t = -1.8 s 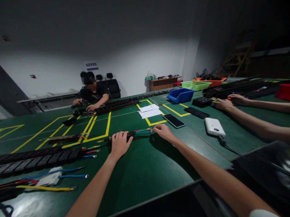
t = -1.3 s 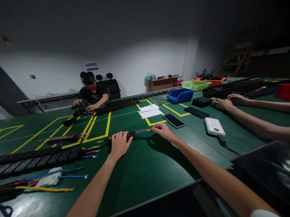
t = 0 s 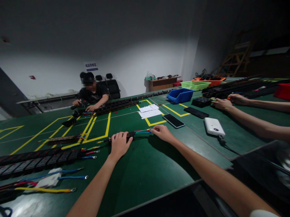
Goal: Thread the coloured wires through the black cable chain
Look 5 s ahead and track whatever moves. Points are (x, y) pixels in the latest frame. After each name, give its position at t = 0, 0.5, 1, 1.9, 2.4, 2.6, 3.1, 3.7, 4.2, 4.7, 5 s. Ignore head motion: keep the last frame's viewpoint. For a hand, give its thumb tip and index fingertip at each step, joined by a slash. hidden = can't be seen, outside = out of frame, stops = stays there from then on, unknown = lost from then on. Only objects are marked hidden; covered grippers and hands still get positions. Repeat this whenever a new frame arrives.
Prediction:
right hand: (151, 130)/(152, 133) (151, 130)/(152, 133) (148, 136)/(150, 142) (151, 126)/(151, 135) (150, 131)/(150, 136) (154, 125)/(153, 131) (150, 132)/(149, 138) (152, 127)/(153, 129) (152, 136)/(149, 130) (152, 132)/(149, 131) (151, 131)/(150, 131)

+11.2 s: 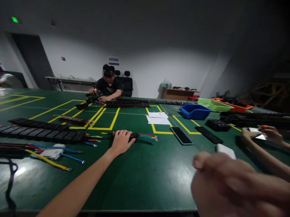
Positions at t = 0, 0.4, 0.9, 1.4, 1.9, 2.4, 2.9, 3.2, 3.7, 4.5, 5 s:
right hand: (224, 185)/(217, 179) (167, 141)/(172, 138) (168, 128)/(169, 128) (158, 135)/(157, 136) (155, 138)/(154, 137) (156, 137)/(154, 137) (157, 136)/(155, 138) (157, 135)/(155, 138) (156, 135)/(155, 139) (156, 137)/(156, 139) (156, 135)/(155, 136)

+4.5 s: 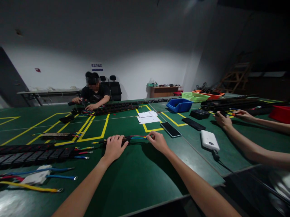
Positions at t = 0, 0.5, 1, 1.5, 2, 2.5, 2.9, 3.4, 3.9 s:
right hand: (148, 136)/(148, 138) (148, 135)/(147, 136) (149, 136)/(148, 134) (149, 137)/(147, 135) (149, 138)/(147, 138) (148, 136)/(148, 135) (147, 137)/(147, 137) (149, 134)/(147, 130) (147, 138)/(146, 135)

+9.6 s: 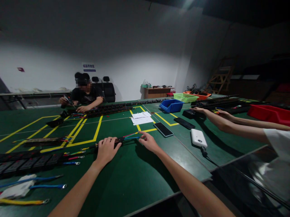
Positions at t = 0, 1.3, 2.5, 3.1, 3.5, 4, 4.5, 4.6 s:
right hand: (140, 140)/(138, 132) (139, 138)/(137, 132) (141, 139)/(139, 137) (141, 139)/(138, 136) (141, 139)/(138, 136) (141, 139)/(137, 132) (139, 141)/(135, 128) (138, 142)/(134, 128)

